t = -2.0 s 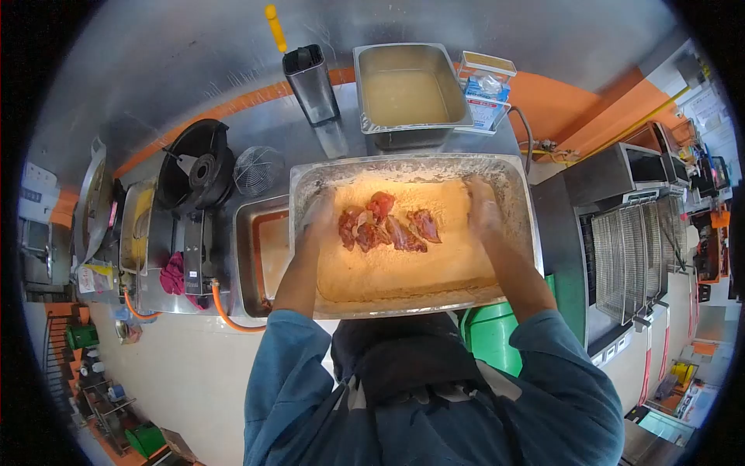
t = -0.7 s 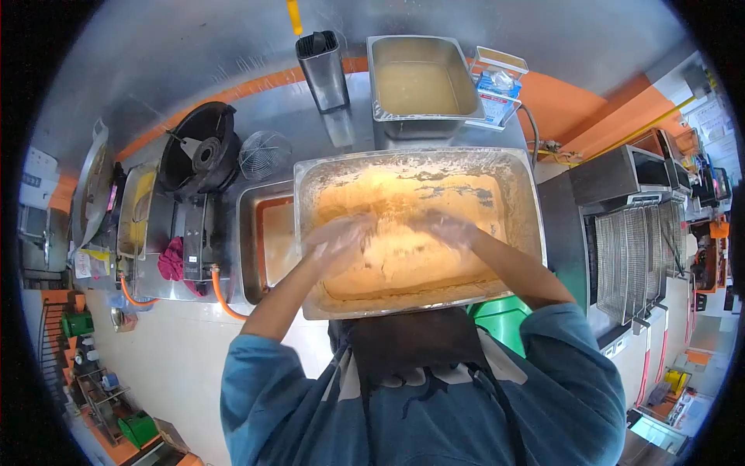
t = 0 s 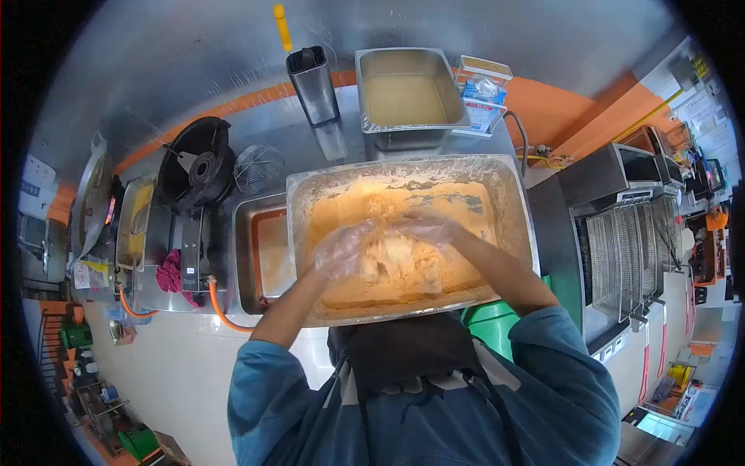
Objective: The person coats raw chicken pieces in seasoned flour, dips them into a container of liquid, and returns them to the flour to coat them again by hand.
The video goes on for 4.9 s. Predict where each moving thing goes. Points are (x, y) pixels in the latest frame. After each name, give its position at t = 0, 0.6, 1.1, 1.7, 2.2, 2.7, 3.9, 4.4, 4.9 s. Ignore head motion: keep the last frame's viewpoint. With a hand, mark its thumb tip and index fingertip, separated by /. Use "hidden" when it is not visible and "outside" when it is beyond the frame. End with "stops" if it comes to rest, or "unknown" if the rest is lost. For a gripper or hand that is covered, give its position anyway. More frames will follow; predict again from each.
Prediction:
left hand: (369, 225)/(372, 228) (348, 257)/(342, 259) (355, 210)/(356, 212) (365, 215)/(358, 199) (358, 208)/(349, 192) (375, 243)/(369, 243) (343, 222)/(339, 220) (364, 217)/(357, 213) (343, 213)/(336, 205)
right hand: (396, 227)/(394, 225) (440, 241)/(432, 230) (427, 217)/(415, 208) (424, 202)/(432, 195) (399, 207)/(399, 200) (383, 243)/(380, 229) (355, 225)/(358, 209) (374, 228)/(386, 216) (383, 215)/(386, 193)

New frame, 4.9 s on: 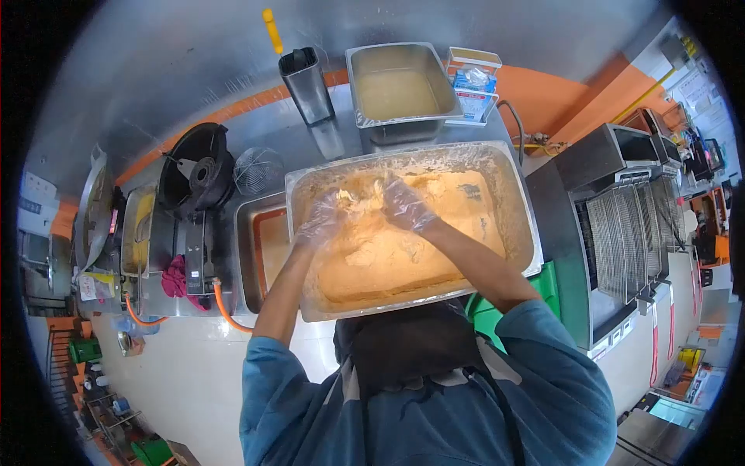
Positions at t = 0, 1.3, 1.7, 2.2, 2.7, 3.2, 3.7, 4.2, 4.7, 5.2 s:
left hand: (342, 207)/(335, 200) (343, 212)/(339, 209) (334, 199)/(334, 203) (370, 219)/(363, 207) (377, 239)/(379, 234) (375, 252)/(377, 243) (375, 284)/(382, 277) (347, 201)/(351, 207) (383, 220)/(379, 223) (353, 198)/(353, 202)
right hand: (380, 207)/(383, 185) (384, 211)/(390, 197) (387, 195)/(389, 193) (388, 208)/(388, 207) (379, 230)/(382, 229) (429, 239)/(432, 239) (407, 259)/(408, 258) (435, 193)/(437, 197) (429, 221)/(438, 220) (435, 196)/(439, 193)

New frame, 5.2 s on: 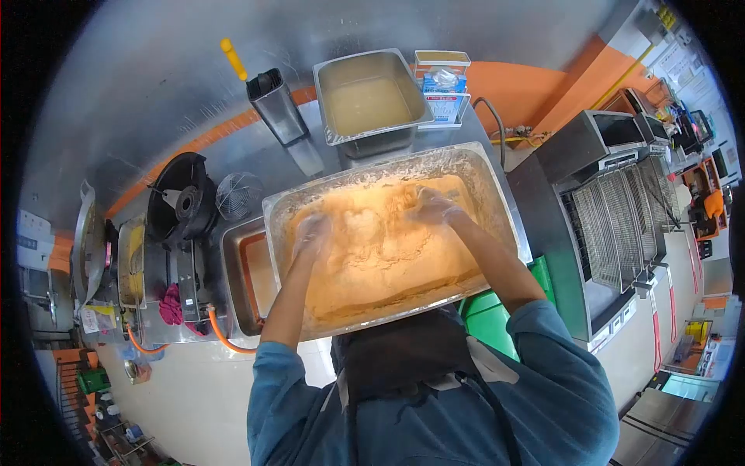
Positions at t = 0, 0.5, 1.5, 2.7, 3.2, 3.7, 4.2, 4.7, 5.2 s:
large steel pan of flour: (391, 240) (385, 213) stops
left hand: (330, 217)/(331, 220) (336, 190)/(331, 199) (350, 250)/(348, 249) (345, 277)/(339, 280) (322, 226)/(320, 224) (329, 191)/(331, 200) (302, 209)/(311, 206) (337, 238)/(343, 237) (360, 223)/(372, 232)
right hand: (411, 206)/(416, 203) (388, 179)/(392, 180) (429, 217)/(432, 215) (418, 253)/(422, 257) (413, 195)/(416, 192) (363, 171)/(361, 173) (411, 176)/(401, 166) (384, 220)/(389, 220) (374, 213)/(384, 223)

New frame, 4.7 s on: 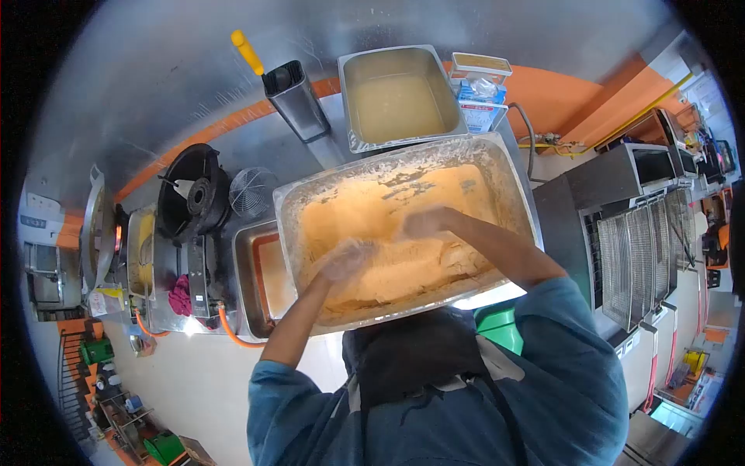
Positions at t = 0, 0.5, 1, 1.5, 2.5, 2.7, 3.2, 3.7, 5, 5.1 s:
chicken piece: hidden hidden hidden hidden hidden hidden hidden (423, 200) (449, 194) (449, 193)
left hand: (355, 251)/(361, 250) (381, 242)/(392, 253) (423, 218)/(420, 220) (384, 249)/(381, 250) (344, 216)/(340, 223) (358, 196)/(364, 201) (364, 225)/(364, 233) (348, 241)/(344, 233) (336, 258)/(334, 252) (332, 263)/(331, 258)
right hand: (404, 235)/(410, 234) (396, 235)/(405, 242) (440, 219)/(434, 214) (448, 255)/(439, 242) (399, 193)/(390, 190) (378, 198)/(368, 195) (427, 219)/(429, 216) (417, 205)/(417, 204) (445, 197)/(443, 189) (446, 201)/(444, 193)

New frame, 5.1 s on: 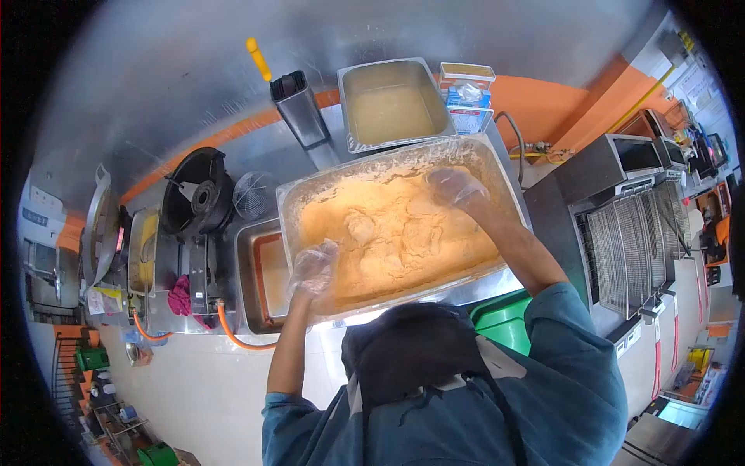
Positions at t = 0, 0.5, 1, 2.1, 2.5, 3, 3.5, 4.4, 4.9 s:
chicken piece: (440, 186) (441, 169) (454, 171) (396, 129) (394, 128) (376, 108) (373, 115) (330, 248) (330, 248)
rounded chicken piece: (361, 226) (361, 226) (361, 226) (361, 226) (361, 226) (361, 226) (361, 226) (359, 228) (381, 211)
left hand: (331, 253)/(329, 249) (364, 268)/(357, 265) (391, 257)/(377, 243) (317, 265)/(312, 251) (308, 269)/(302, 255) (302, 273)/(300, 261) (301, 274)/(294, 256) (363, 224)/(357, 230) (374, 211)/(374, 197)
right hand: (437, 193)/(435, 187) (439, 173)/(436, 165) (448, 170)/(448, 165) (396, 126)/(398, 121) (392, 122)/(391, 120) (386, 94)/(388, 92) (375, 101)/(372, 97) (391, 193)/(401, 196) (420, 196)/(422, 194)

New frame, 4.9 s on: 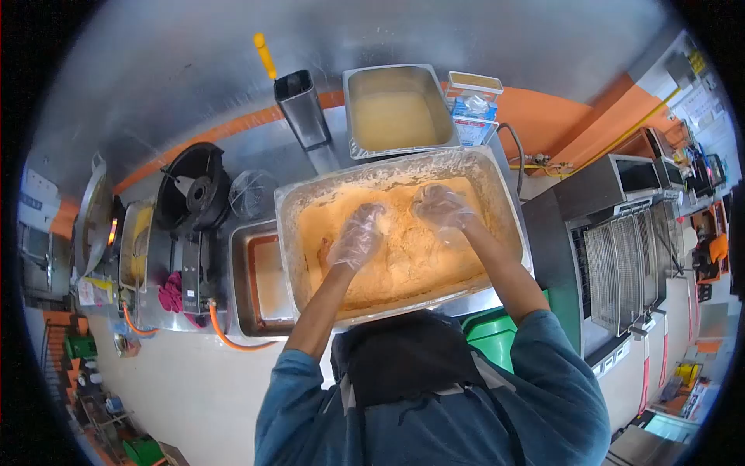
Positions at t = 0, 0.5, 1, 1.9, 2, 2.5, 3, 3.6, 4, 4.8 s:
rounded chicken piece: (381, 220) (393, 215) (414, 201) (426, 146) (417, 127) (391, 137) (388, 143) (369, 142) (378, 128) (348, 226)
left hand: (374, 220)/(375, 206) (390, 222)/(392, 206) (369, 227)/(363, 200) (317, 283)/(311, 262) (318, 284)/(312, 264) (314, 281)/(309, 260) (318, 282)/(307, 264) (316, 280)/(307, 262) (315, 282)/(307, 264) (358, 284)/(353, 270)
right hand: (421, 207)/(423, 205) (416, 219)/(412, 218) (416, 202)/(421, 189) (431, 133)/(431, 127) (423, 113)/(426, 107) (397, 137)/(400, 131) (393, 142)/(392, 138) (375, 141)/(373, 133) (379, 125)/(381, 118) (346, 207)/(347, 203)

